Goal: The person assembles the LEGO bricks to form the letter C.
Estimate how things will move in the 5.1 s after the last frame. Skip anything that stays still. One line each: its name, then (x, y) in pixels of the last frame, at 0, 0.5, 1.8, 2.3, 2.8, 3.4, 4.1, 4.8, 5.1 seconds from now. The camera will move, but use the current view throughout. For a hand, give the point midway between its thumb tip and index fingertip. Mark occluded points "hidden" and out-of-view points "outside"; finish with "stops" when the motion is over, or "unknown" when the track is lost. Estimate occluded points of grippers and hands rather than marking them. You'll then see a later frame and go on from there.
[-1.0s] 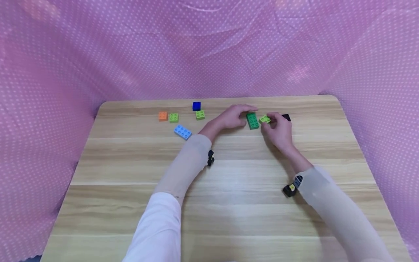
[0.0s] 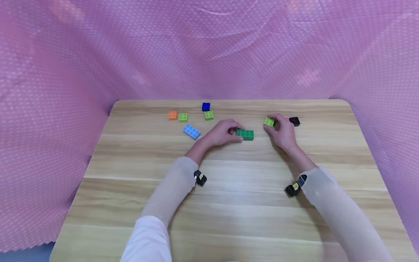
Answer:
lime green 2x2 brick: (269, 122) (261, 131) (250, 132) stops
left hand: (241, 134) (236, 138) (236, 133) (236, 132) (236, 132) (236, 132) (236, 132) (235, 131) (220, 121)
right hand: (263, 121) (256, 130) (245, 132) stops

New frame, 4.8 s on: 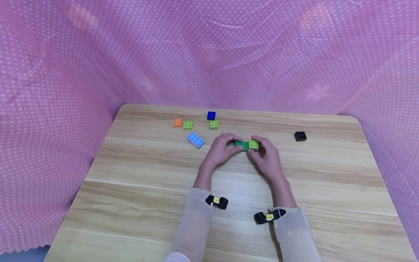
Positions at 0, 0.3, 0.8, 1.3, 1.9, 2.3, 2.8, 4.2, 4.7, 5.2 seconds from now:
lime green 2x2 brick: (214, 124) (214, 124) (214, 124) (217, 126) (232, 131) (238, 137) stops
light blue 2x4 brick: (196, 140) (195, 140) (182, 137) stops
left hand: (239, 143) (225, 131) (207, 122) (213, 125) (227, 131) (233, 135) (235, 138) (238, 139) (224, 126) (200, 120)

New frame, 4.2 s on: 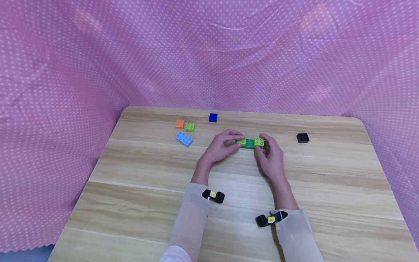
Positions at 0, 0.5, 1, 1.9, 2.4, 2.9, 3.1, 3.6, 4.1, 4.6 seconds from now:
lime green 2x2 brick: (190, 127) (190, 127) (190, 127) (196, 130) (207, 131) (214, 133) (221, 133) (236, 134) stops
left hand: (240, 141) (226, 128) (202, 122) (199, 125) (208, 130) (216, 132) (223, 133) (235, 133) (238, 136) (240, 135)

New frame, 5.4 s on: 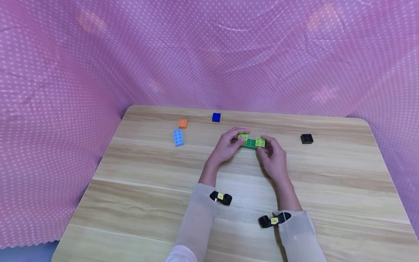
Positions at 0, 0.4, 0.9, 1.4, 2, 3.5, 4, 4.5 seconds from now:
orange 2x2 brick: (183, 124) (183, 124) (183, 124) (183, 124) (183, 124) (186, 126) (198, 124) (220, 128)
left hand: (245, 135) (244, 136) (244, 137) (244, 137) (222, 126) (188, 124) (196, 125) (217, 127)

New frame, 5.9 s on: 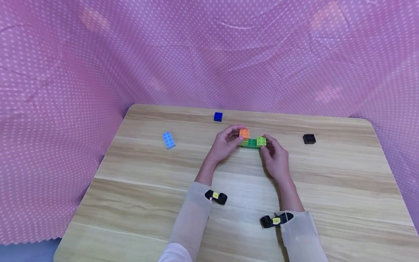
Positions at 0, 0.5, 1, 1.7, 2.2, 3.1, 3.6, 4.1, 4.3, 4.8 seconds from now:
dark blue 2x2 brick: (218, 116) (218, 116) (218, 116) (218, 116) (218, 116) (218, 116) (218, 116) (219, 118) (220, 120) (224, 125)
left hand: (241, 132) (240, 134) (241, 133) (241, 135) (241, 135) (220, 121) (214, 116) (215, 116) (215, 118) (219, 124)

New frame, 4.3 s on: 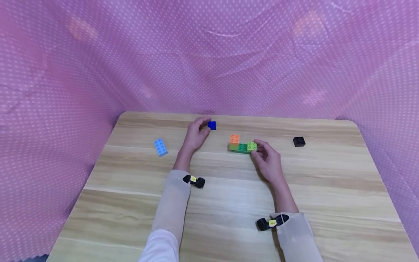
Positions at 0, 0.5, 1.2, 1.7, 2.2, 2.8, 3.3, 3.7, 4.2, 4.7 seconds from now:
dark blue 2x2 brick: (212, 125) (215, 129) (222, 131) (233, 135) stops
left hand: (207, 123) (211, 130) (216, 132) (227, 135) (230, 136) stops

